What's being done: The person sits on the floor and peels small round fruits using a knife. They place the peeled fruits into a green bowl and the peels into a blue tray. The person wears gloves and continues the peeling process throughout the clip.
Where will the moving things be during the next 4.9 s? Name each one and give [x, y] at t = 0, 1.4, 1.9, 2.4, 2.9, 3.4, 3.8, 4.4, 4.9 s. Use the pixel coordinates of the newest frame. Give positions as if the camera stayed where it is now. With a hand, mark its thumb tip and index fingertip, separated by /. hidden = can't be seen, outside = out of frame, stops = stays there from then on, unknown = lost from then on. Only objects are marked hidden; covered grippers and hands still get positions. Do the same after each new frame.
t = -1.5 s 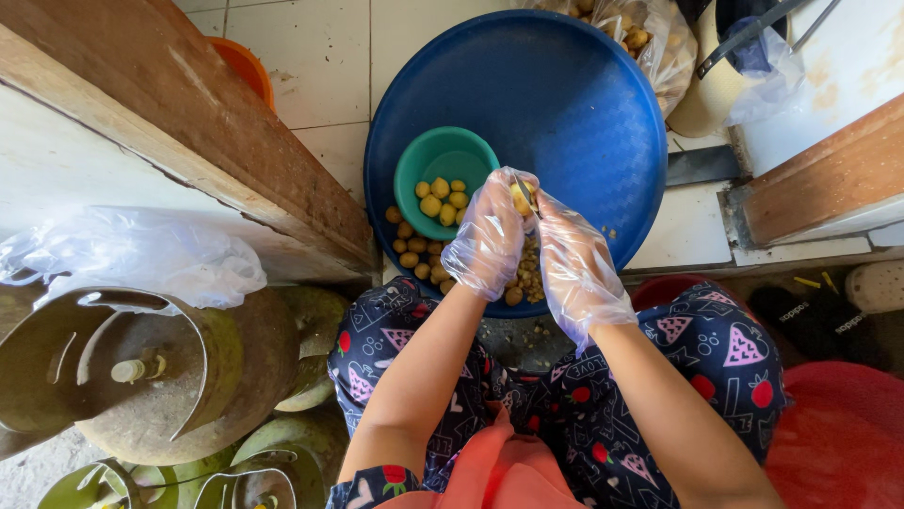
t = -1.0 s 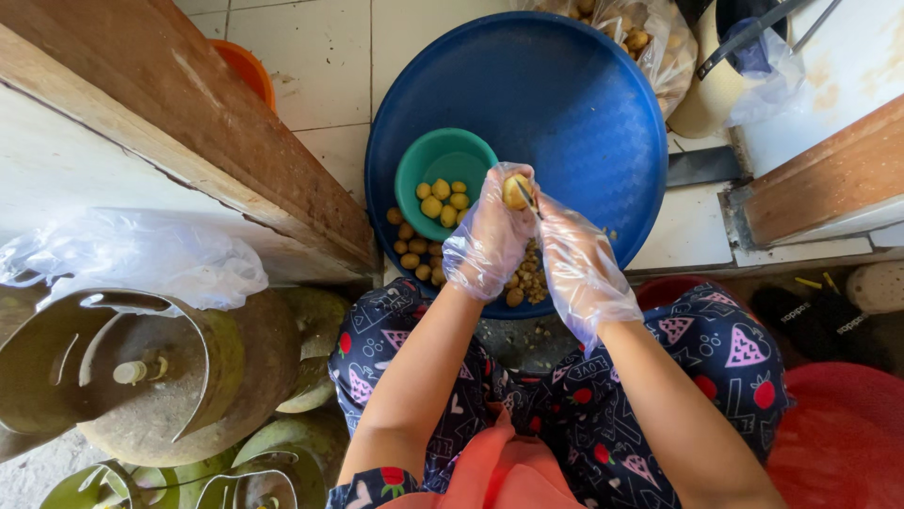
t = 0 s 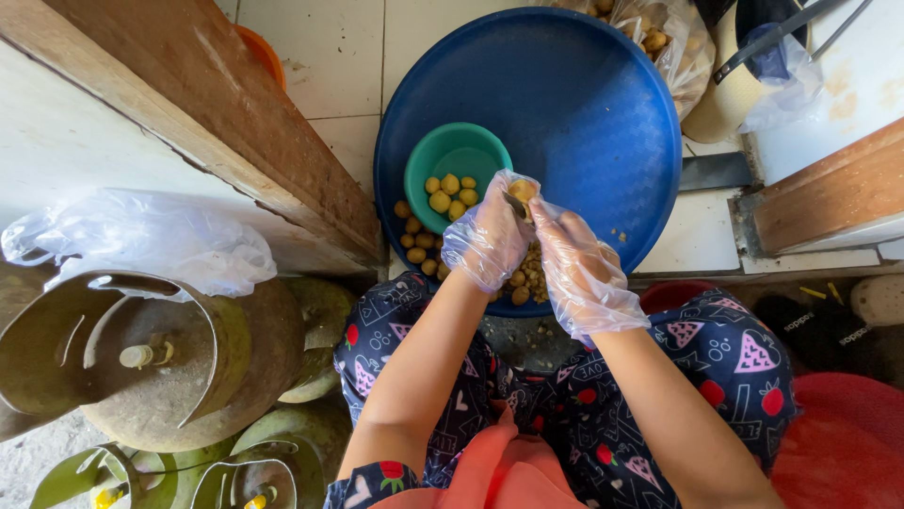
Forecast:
small round yellow-brown fruit: [521, 191] [545, 208] [529, 186] [529, 189] [527, 194] [537, 197] [545, 206] [535, 194] [525, 189]
small paring knife: [520, 208] [551, 185] [532, 200] [531, 202] [533, 199] [543, 201] [556, 195] [543, 194] [530, 206]
left hand: [509, 175]/[528, 185] [522, 185]/[545, 197] [502, 174]/[531, 179] [508, 181]/[522, 187] [531, 196]/[537, 189] [521, 178]/[544, 194] [527, 180]/[549, 198] [512, 171]/[550, 183] [506, 182]/[525, 186]
right hand: [545, 240]/[534, 205] [568, 200]/[559, 181] [551, 226]/[540, 194] [555, 232]/[546, 195] [554, 219]/[540, 193] [563, 216]/[549, 203] [566, 209]/[557, 191] [563, 213]/[551, 190] [546, 228]/[535, 197]

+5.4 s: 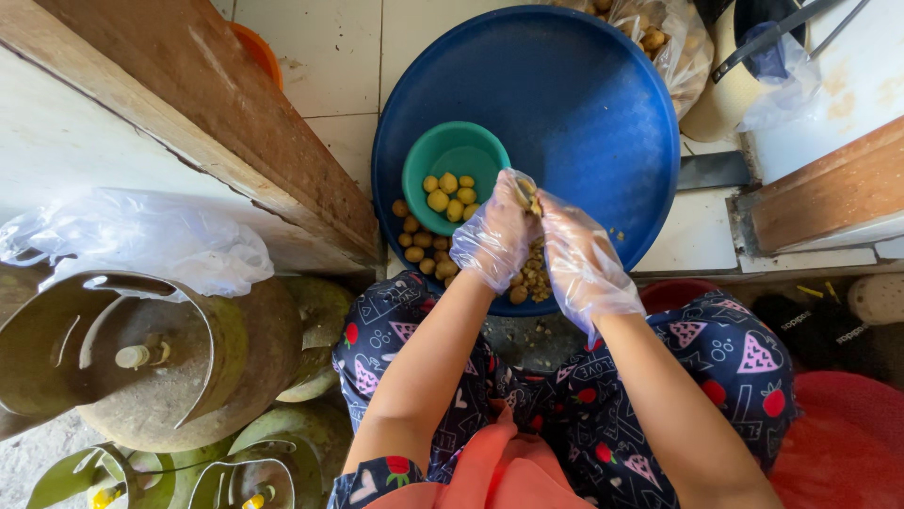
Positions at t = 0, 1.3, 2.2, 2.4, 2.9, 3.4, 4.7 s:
small round yellow-brown fruit: [524, 191] [528, 188] [530, 197] [523, 185] [525, 190] [526, 185] [550, 195]
small paring knife: [527, 199] [531, 204] [541, 192] [527, 204] [533, 211] [533, 203] [566, 166]
left hand: [545, 194]/[523, 187] [515, 182]/[533, 188] [552, 188]/[532, 186] [502, 170]/[531, 182] [503, 172]/[531, 185] [544, 192]/[528, 179] [534, 163]/[564, 188]
right hand: [555, 218]/[540, 194] [550, 214]/[541, 200] [561, 207]/[549, 187] [548, 220]/[536, 200] [540, 226]/[530, 199] [546, 215]/[537, 197] [573, 194]/[563, 177]

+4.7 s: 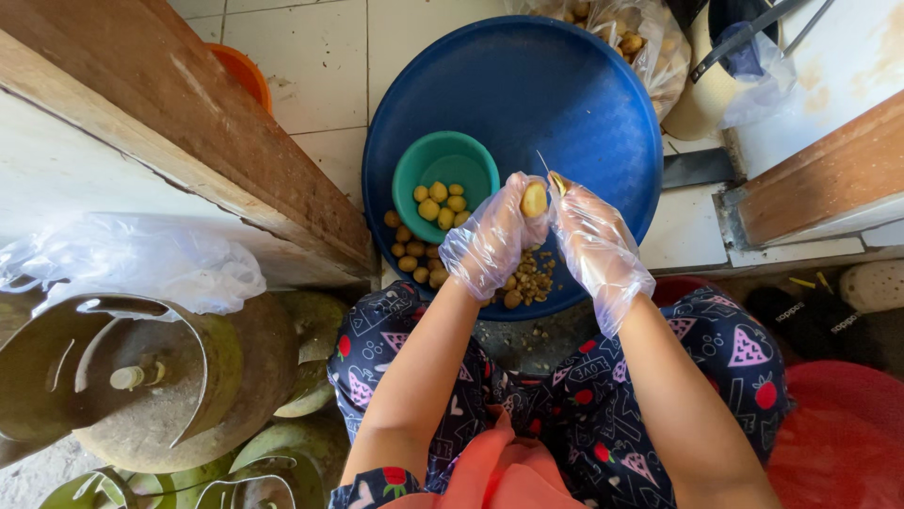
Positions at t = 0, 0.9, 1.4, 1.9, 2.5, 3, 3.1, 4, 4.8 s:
small round yellow-brown fruit: [534, 199] [528, 200] [510, 202] [511, 206] [521, 208] [528, 202] [520, 201] stops
small paring knife: [548, 171] [539, 197] [511, 214] [509, 217] [526, 213] [531, 205] [526, 210] stops
left hand: [516, 169]/[547, 193] [510, 181]/[536, 193] [495, 189]/[515, 194] [495, 193]/[515, 199] [501, 177]/[529, 198] [512, 186]/[531, 204] [501, 174]/[528, 190] [488, 173]/[526, 194] [505, 181]/[524, 193]
right hand: [556, 198]/[546, 181] [552, 212]/[535, 203] [538, 237]/[523, 208] [541, 244]/[521, 207] [545, 229]/[533, 212] [546, 216]/[531, 190] [544, 225]/[528, 198] [539, 234]/[529, 210] [543, 230]/[533, 204]

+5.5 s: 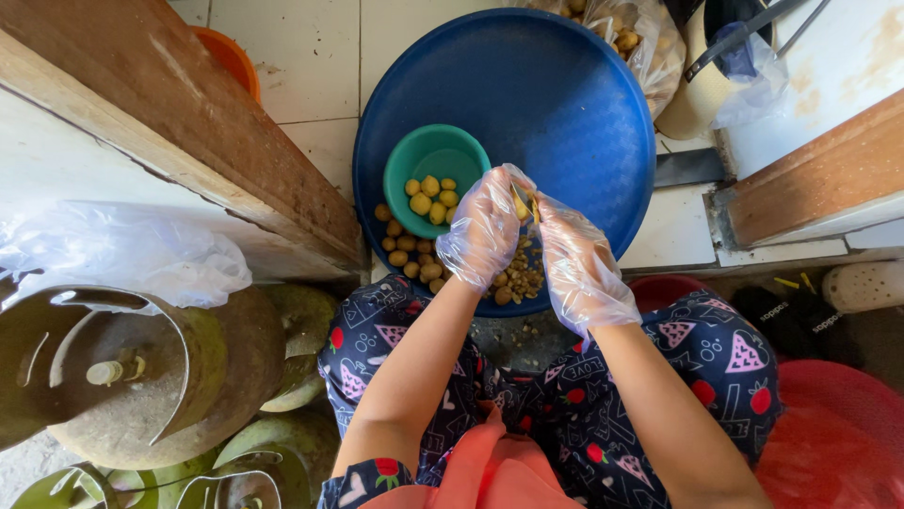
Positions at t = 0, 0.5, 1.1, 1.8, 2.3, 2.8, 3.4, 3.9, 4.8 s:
small paring knife: [527, 201] [535, 185] [521, 204] [523, 206] [527, 201] [527, 207] [533, 195] [535, 181] [526, 197]
left hand: [505, 173]/[524, 190] [485, 165]/[518, 178] [491, 179]/[516, 188] [532, 185]/[528, 179] [506, 180]/[513, 187] [503, 172]/[516, 178] [517, 204]/[510, 182] [520, 191]/[519, 194] [498, 171]/[519, 182]
right hand: [545, 221]/[537, 197] [549, 210]/[545, 187] [544, 230]/[528, 195] [543, 227]/[532, 201] [545, 216]/[532, 190] [544, 223]/[530, 196] [549, 219]/[538, 201] [551, 203]/[544, 184] [529, 216]/[523, 195]

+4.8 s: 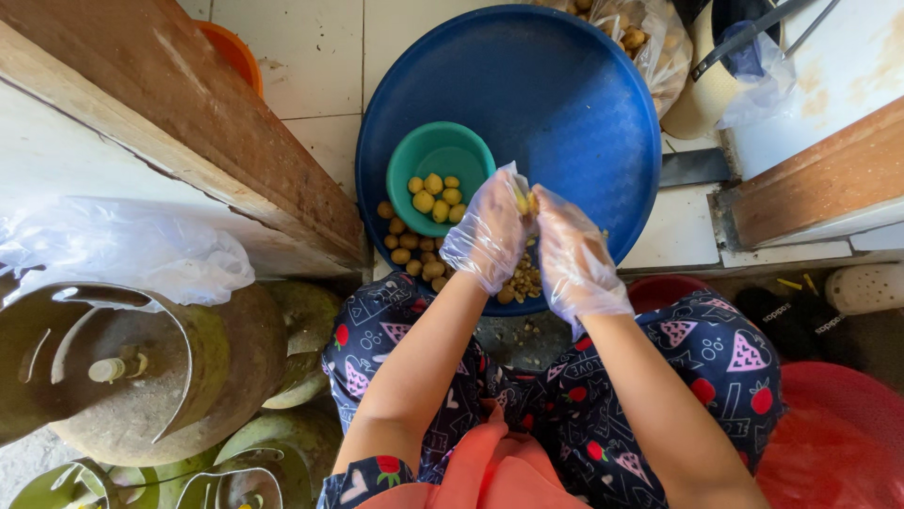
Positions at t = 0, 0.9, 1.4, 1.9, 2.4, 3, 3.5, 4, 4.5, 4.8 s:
small round yellow-brown fruit: [524, 202] [526, 198] [520, 194] [517, 194] [517, 191] [551, 203] [522, 218] [515, 216] [515, 205] [520, 211]
small paring knife: [530, 197] [535, 191] [528, 200] [537, 191] [514, 207] [550, 187] [545, 202] [516, 235] [514, 223] [512, 218]
left hand: [501, 170]/[523, 182] [507, 167]/[531, 185] [500, 163]/[526, 177] [505, 166]/[523, 185] [502, 167]/[518, 182] [557, 210]/[556, 202] [504, 200]/[531, 209] [497, 197]/[523, 216] [501, 192]/[521, 206] [505, 191]/[529, 202]
right hand: [532, 215]/[527, 194] [550, 211]/[539, 191] [546, 216]/[532, 197] [553, 214]/[546, 188] [538, 236]/[528, 198] [565, 212]/[554, 192] [570, 228]/[546, 214] [543, 254]/[529, 229] [540, 245]/[526, 213] [530, 221]/[520, 194]

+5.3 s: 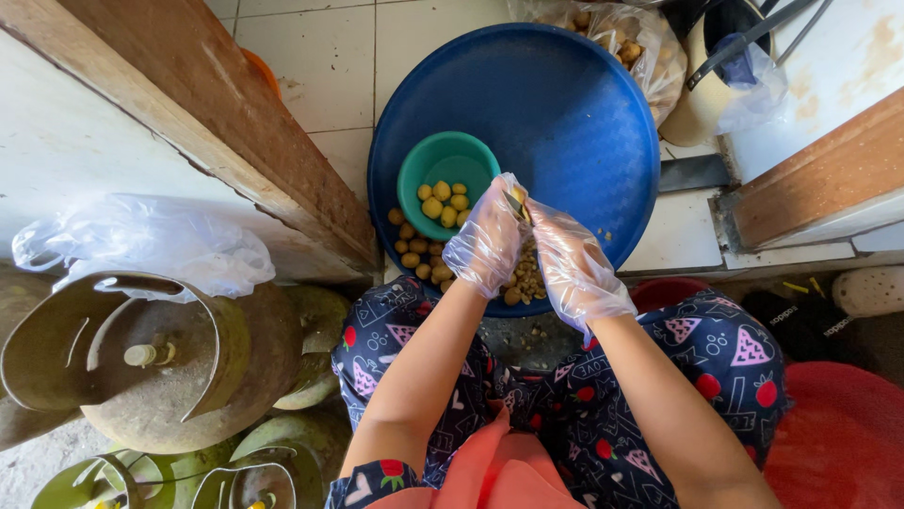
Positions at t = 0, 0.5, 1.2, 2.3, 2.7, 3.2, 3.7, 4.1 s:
small round yellow-brown fruit: [517, 197] [521, 197] [530, 205] [517, 204] [524, 212] [529, 211] [507, 206] [487, 211]
small paring knife: [518, 208] [524, 212] [532, 207] [523, 212] [537, 202] [539, 197] [518, 210] [497, 199]
left hand: [506, 181]/[524, 197] [509, 181]/[529, 198] [517, 188]/[529, 190] [505, 181]/[519, 192] [507, 183]/[525, 202] [516, 182]/[525, 198] [493, 182]/[509, 189] [475, 196]/[484, 190]
right hand: [540, 231]/[526, 201] [540, 226]/[528, 200] [548, 219]/[536, 205] [536, 229]/[526, 209] [550, 217]/[539, 198] [550, 221]/[538, 197] [532, 231]/[520, 210] [502, 223]/[489, 203]

